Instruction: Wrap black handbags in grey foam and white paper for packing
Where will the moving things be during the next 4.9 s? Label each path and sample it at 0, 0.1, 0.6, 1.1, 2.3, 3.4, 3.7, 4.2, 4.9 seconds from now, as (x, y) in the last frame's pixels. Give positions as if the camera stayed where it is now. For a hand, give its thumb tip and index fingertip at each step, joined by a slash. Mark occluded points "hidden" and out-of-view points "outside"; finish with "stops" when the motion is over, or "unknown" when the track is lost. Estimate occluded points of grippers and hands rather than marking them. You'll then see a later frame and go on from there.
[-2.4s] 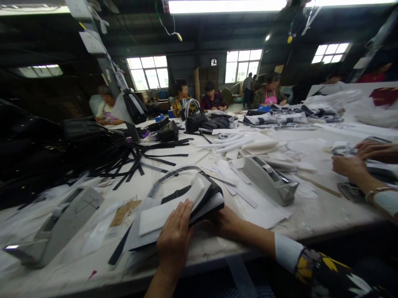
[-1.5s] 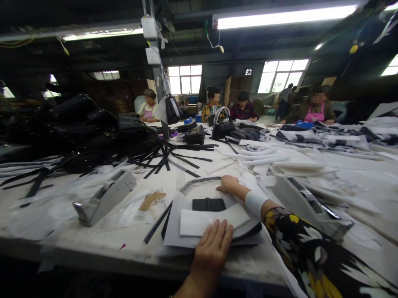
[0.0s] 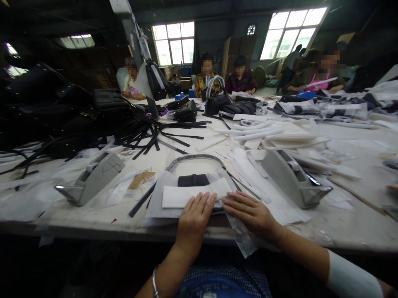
clear plastic strip: (238, 228) (238, 228) (234, 217) (235, 217) (235, 222) (232, 214) (231, 217) (226, 195) (229, 203)
left hand: (204, 208)/(215, 195) (207, 208)/(220, 195) (213, 212)/(223, 200) (214, 210)/(223, 200) (211, 210)/(221, 197) (210, 212)/(222, 198) (209, 211)/(221, 197) (228, 216)/(223, 198) (222, 210)/(223, 199)
right hand: (239, 212)/(224, 208) (238, 213)/(224, 208) (215, 186)/(208, 181) (210, 181)/(211, 183) (246, 210)/(226, 203) (245, 217)/(235, 208) (233, 206)/(222, 199) (234, 208)/(224, 201) (253, 248)/(242, 225)

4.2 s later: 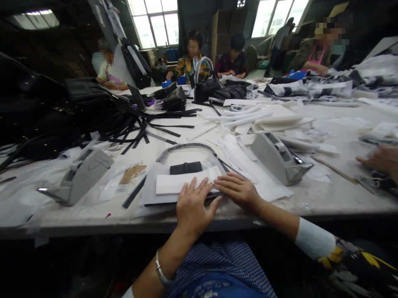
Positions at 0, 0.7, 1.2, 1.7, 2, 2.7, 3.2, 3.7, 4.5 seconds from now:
clear plastic strip: (216, 180) (220, 188) (225, 210) (223, 202) (214, 183) (215, 183) (216, 179) stops
left hand: (218, 199)/(213, 184) (213, 195)/(214, 184) (212, 193)/(213, 184) (213, 195)/(215, 186) (212, 194)/(214, 189) (209, 196)/(215, 188) stops
right hand: (224, 191)/(214, 186) (241, 225)/(231, 206) (232, 229)/(221, 227) (232, 218)/(222, 220) (216, 180)/(211, 182) (208, 178)/(210, 177) (292, 147)/(291, 150) (298, 139)/(299, 146) (315, 188)/(311, 185)

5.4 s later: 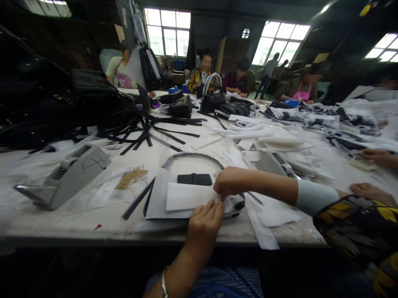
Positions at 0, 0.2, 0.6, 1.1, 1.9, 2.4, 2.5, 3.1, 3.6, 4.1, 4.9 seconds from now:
black handbag with grey foam and white paper: (194, 193) (193, 193) (194, 193) (195, 192) (193, 193) (197, 191) (196, 191) (201, 184) (200, 181) (201, 181) (196, 178)
clear plastic strip: (226, 201) (226, 201) (226, 197) (224, 197) (228, 193) (241, 179) stops
clear plastic strip: hidden hidden hidden hidden (263, 227) (263, 227) (263, 227) (263, 227) (263, 227) (263, 227) (241, 201)
left hand: (220, 213)/(225, 204) (222, 213)/(225, 207) (222, 213)/(226, 209) (221, 213)/(226, 205) (217, 220)/(226, 216) (169, 215)/(184, 200) (170, 214)/(183, 202) (180, 216)/(197, 199) (178, 210)/(195, 198) (178, 210)/(194, 198) (177, 207)/(185, 189)
right hand: (223, 197)/(221, 196) (220, 196)/(218, 196) (217, 196)/(209, 180) (210, 171)/(208, 168) (223, 211)/(213, 200) (220, 234)/(219, 238) (216, 231)/(218, 234) (197, 214)/(194, 218) (244, 207)/(236, 202) (273, 196)/(273, 199) (246, 231)/(245, 232)

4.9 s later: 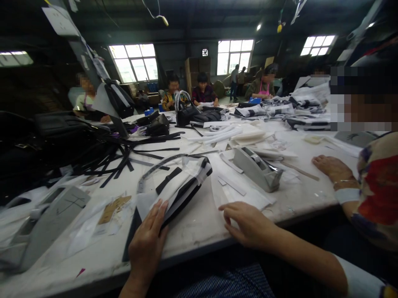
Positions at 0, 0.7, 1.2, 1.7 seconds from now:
black handbag with grey foam and white paper: (175, 189) (170, 178) (190, 192) (188, 205)
clear plastic strip: (222, 199) (210, 247) (206, 247) (174, 185)
left hand: (163, 223)/(165, 202) (160, 213)/(156, 196) (183, 218)/(192, 207) (197, 229)/(201, 218)
right hand: (229, 225)/(229, 226) (174, 219)/(166, 209) (186, 185)/(183, 187) (166, 176)/(169, 173)

